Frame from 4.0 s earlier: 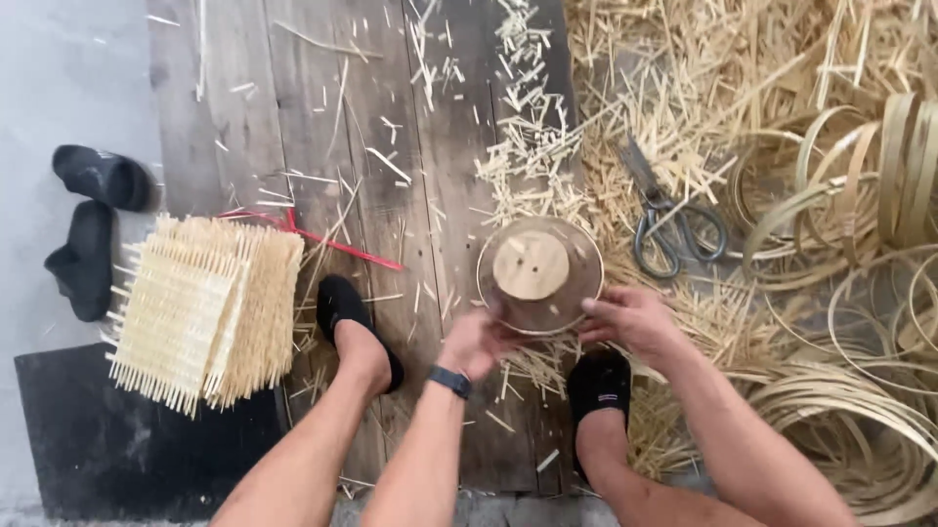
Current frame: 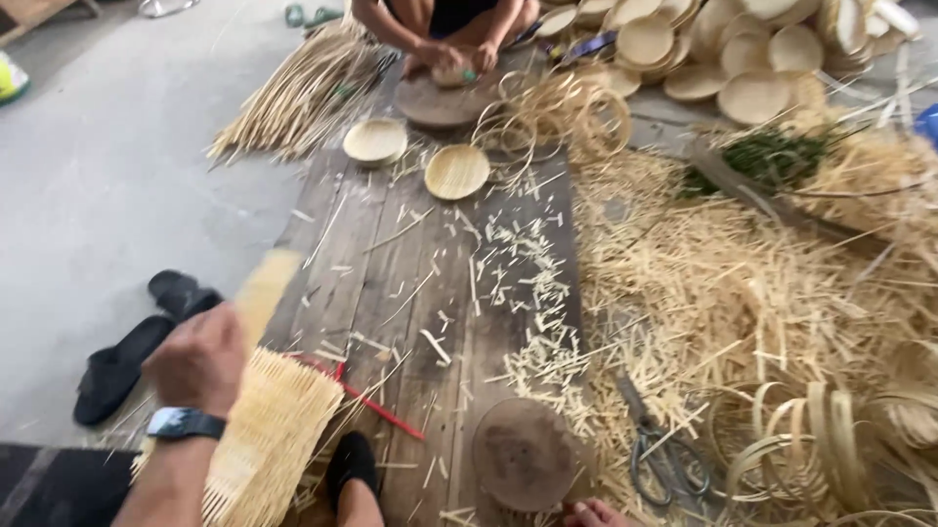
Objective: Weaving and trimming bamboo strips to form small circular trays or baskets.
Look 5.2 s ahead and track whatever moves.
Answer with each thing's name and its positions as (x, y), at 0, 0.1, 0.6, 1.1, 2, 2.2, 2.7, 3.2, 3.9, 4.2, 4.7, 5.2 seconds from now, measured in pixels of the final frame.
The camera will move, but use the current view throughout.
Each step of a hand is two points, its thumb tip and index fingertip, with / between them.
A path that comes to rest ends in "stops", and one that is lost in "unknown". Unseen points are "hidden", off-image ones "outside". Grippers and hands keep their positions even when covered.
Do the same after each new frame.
woven bamboo mat: (264, 297) (324, 280) (350, 364) (535, 443) (512, 435) (506, 439) (518, 432) (508, 436) stops
bamboo rim hoop: hidden hidden hidden hidden hidden hidden (736, 421) (751, 487) outside outside (540, 490) (521, 442)
left hand: (228, 311)/(228, 326) (310, 326)/(313, 316) (316, 361)/(310, 366) outside/(546, 505) (483, 465)/(454, 460) (504, 506)/(502, 505) (505, 498)/(504, 507) outside (551, 424)/(556, 485) (526, 412)/(538, 474) (481, 420)/(487, 441) (456, 415)/(469, 419)
right hand: (576, 502)/(573, 502) (583, 497)/(579, 503) (587, 494)/(576, 499) (574, 456)/(578, 444) (555, 451)/(563, 441) (550, 453)/(556, 446) (682, 432)/(704, 441) (698, 511)/(700, 511) (559, 496)/(553, 467) (561, 480)/(546, 462) (610, 453)/(590, 469) (588, 453)/(579, 454)

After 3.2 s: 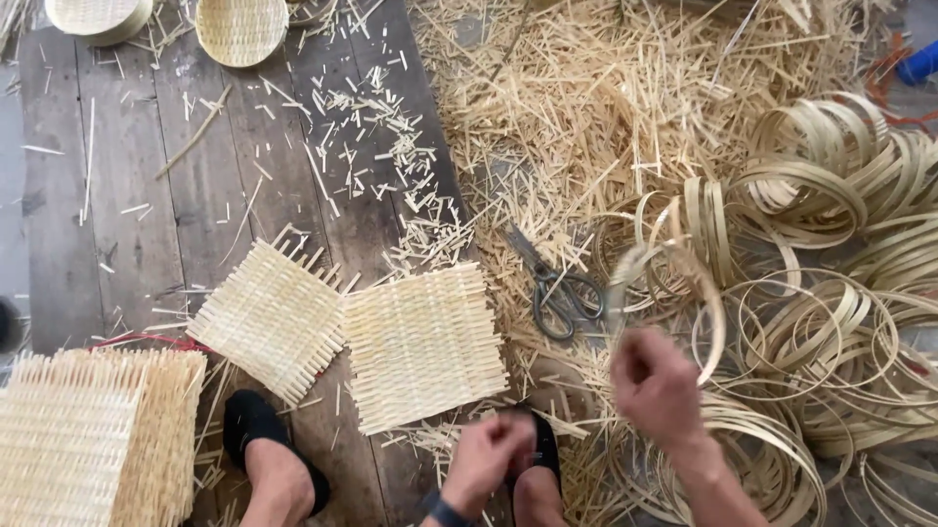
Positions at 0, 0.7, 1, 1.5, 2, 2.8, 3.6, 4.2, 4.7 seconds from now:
bamboo rim hoop: (665, 313) (520, 450) (517, 438) (467, 385) (437, 347) (441, 348) (440, 343) (437, 357) (448, 348)
left hand: (526, 430)/(530, 428) (458, 322)/(478, 380) (428, 318)/(457, 376) (387, 340)/(400, 358) (358, 345)/(375, 342) (382, 351)/(377, 350) (386, 362)/(377, 357) (379, 338)/(376, 334) (419, 298)/(423, 292)
right hand: (620, 351)/(622, 351) (479, 394)/(466, 369) (482, 374)/(461, 362) (530, 324)/(513, 347) (505, 335)/(500, 336) (485, 324)/(492, 314) (486, 325)/(492, 317) (475, 336)/(485, 337) (450, 400)/(456, 408)

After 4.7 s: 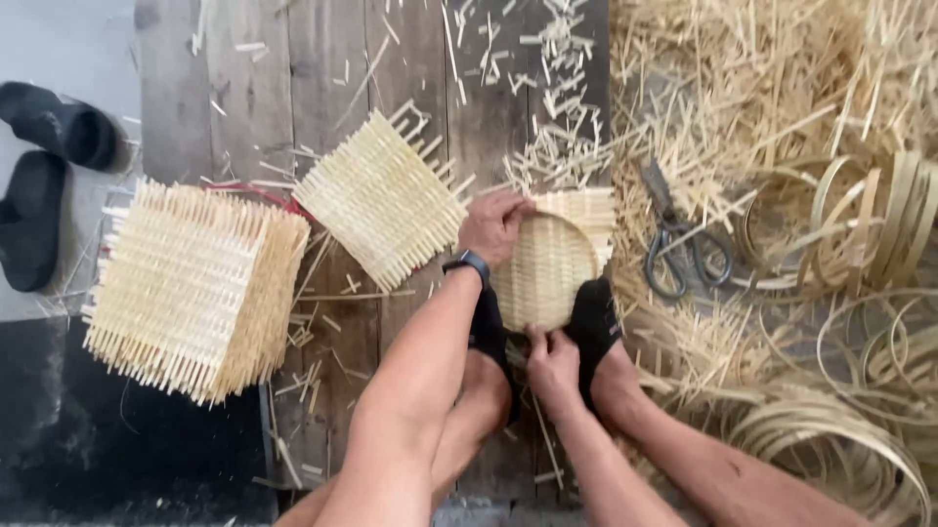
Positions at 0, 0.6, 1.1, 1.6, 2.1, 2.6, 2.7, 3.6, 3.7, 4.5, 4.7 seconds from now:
round wooden mold with knob: hidden hidden hidden hidden (526, 252) (526, 272) (532, 272) (543, 286) (539, 293) (541, 286) (541, 284)
woven bamboo mat: (544, 268) (523, 246) (527, 259) (518, 260) (552, 269) (564, 260) (564, 259) (573, 273) (570, 281) (578, 275) (576, 273)
bamboo rim hoop: (541, 272) (526, 275) (523, 272) (511, 262) (525, 256) (525, 275) (531, 275) (541, 286) (537, 293) (540, 286) (540, 284)
large metal scissors: (674, 230) (674, 230) (674, 230) (674, 230) (674, 230) (665, 265) (674, 286) (622, 268) (624, 276) (611, 266) (628, 265)
left hand: (524, 213)/(527, 208) (512, 212)/(515, 211) (517, 201)/(513, 210) (508, 207)/(500, 198) (485, 321)/(501, 302) (552, 296)/(513, 232) (561, 308)/(530, 240) (559, 323)/(551, 253) (551, 326)/(553, 257) (557, 313)/(535, 243) (549, 321)/(547, 249)
right hand: (532, 324)/(533, 333) (536, 210)/(534, 210) (547, 215)/(557, 216) (643, 176)/(634, 195) (689, 283)/(698, 266) (665, 313)/(663, 303) (638, 325)/(650, 313) (614, 288)/(648, 274) (649, 281)/(658, 281) (636, 271)/(648, 263) (626, 279)/(658, 272)

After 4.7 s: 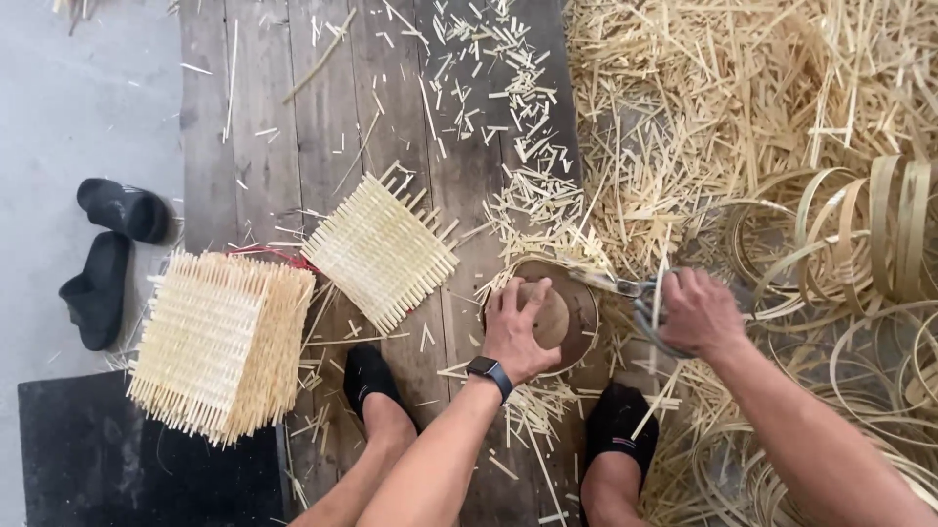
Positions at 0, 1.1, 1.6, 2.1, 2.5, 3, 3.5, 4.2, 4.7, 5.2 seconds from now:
round wooden mold with knob: (544, 315) (544, 325) (536, 325) (536, 320) (538, 319) (533, 325) (530, 324) (556, 331) (547, 344) (547, 332)
woven bamboo mat: (542, 313) (542, 325) (534, 324) (535, 319) (538, 317) (533, 324) (531, 323) (560, 329) (548, 348) (547, 336)
bamboo rim hoop: (542, 315) (542, 325) (534, 324) (535, 319) (538, 317) (533, 324) (531, 323) (560, 329) (548, 348) (547, 336)
large metal scissors: (633, 293) (603, 288) (596, 293) (600, 291) (600, 290) (601, 294) (676, 267) (681, 283) stops
left hand: (554, 351)/(547, 280) (540, 371)/(550, 291) (553, 355)/(536, 281) (561, 349)/(535, 280) (561, 353)/(539, 286) (540, 369)/(552, 302) (514, 280)/(498, 262) (556, 276)/(551, 274) (496, 331)/(495, 330) (522, 358)/(529, 353)
right hand: (640, 305)/(675, 296) (650, 302)/(654, 280) (637, 302)/(645, 281) (647, 310)/(647, 282) (625, 311)/(648, 278) (627, 311)/(646, 273) (685, 299)/(715, 285) (599, 315)/(603, 321) (598, 350)/(598, 347) (588, 357)/(587, 360)

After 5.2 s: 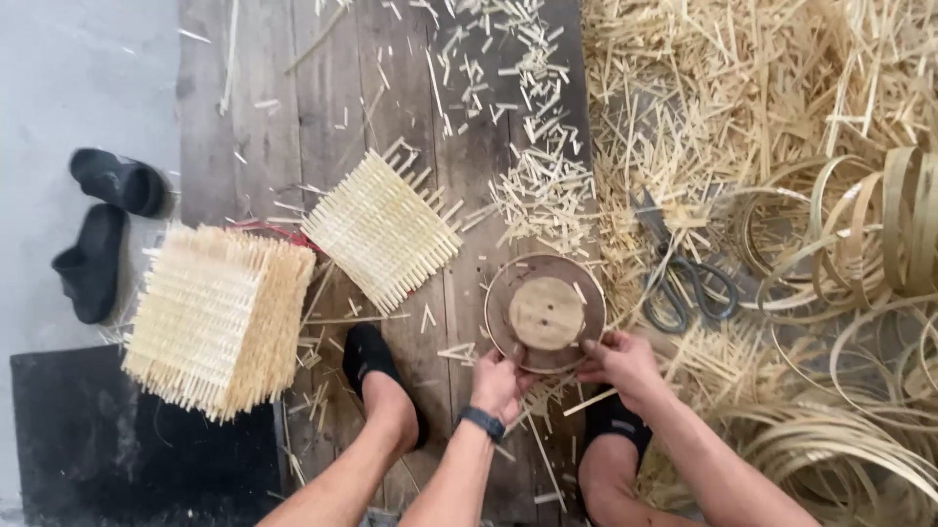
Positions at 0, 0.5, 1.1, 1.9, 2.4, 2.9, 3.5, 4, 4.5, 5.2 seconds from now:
round wooden mold with knob: (545, 313) (568, 331) (620, 328) (624, 329) (544, 308) (523, 303) hidden hidden hidden hidden
woven bamboo mat: (545, 313) (551, 305) (551, 314) outside stops
woven bamboo mat with long loose ends: (381, 231) (381, 231) (381, 231) (381, 231) (384, 230) (410, 208) (549, 338) (522, 303) (521, 308) (520, 313)
bamboo rim hoop: (545, 313) (556, 295) (559, 302) outside stops
left hand: (519, 341)/(526, 336) (532, 322)/(522, 311) (512, 277)/(528, 281) (549, 295)/(544, 330) (432, 289)/(410, 249) (423, 282)/(428, 255) (483, 298)/(470, 276) (465, 322)/(460, 315) (521, 366)/(511, 367) (523, 366)/(515, 366)
right hand: (585, 341)/(584, 344) (587, 322)/(607, 291) (641, 328)/(632, 300) (661, 330)/(648, 303) (595, 324)/(588, 328) (627, 299)/(612, 302) (617, 287)/(613, 274) (586, 312)/(586, 302) stops

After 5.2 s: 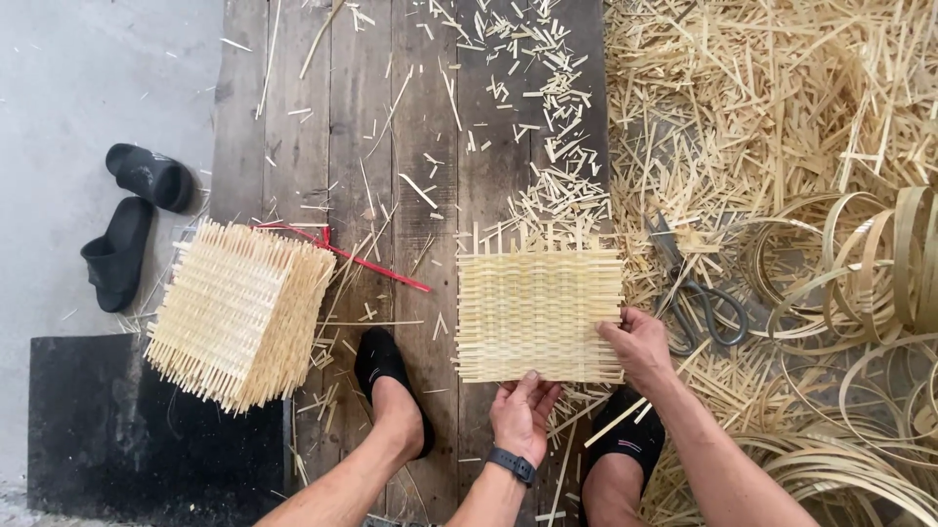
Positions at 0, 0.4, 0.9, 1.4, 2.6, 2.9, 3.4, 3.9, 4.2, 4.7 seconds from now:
bamboo rim hoop: hidden hidden (831, 247) (843, 260) (638, 378) (594, 353) (593, 357) (587, 353) (563, 307) (565, 306)
left hand: (532, 373)/(524, 373) (532, 373)/(524, 371) (546, 383)/(541, 381) (626, 375)/(616, 368) (562, 282)/(583, 309) (533, 290)/(544, 309) (530, 281)/(524, 305) (519, 286)/(507, 310) (475, 273)/(491, 278) (505, 298)/(499, 295)
right hand: (599, 325)/(598, 319) (598, 325)/(597, 319) (776, 288)/(788, 287) (794, 296)/(798, 300) (616, 306)/(614, 280) (679, 300)/(652, 313) (664, 288)/(666, 332) (648, 291)/(666, 325) (648, 312)/(643, 308) (621, 300)/(633, 291)

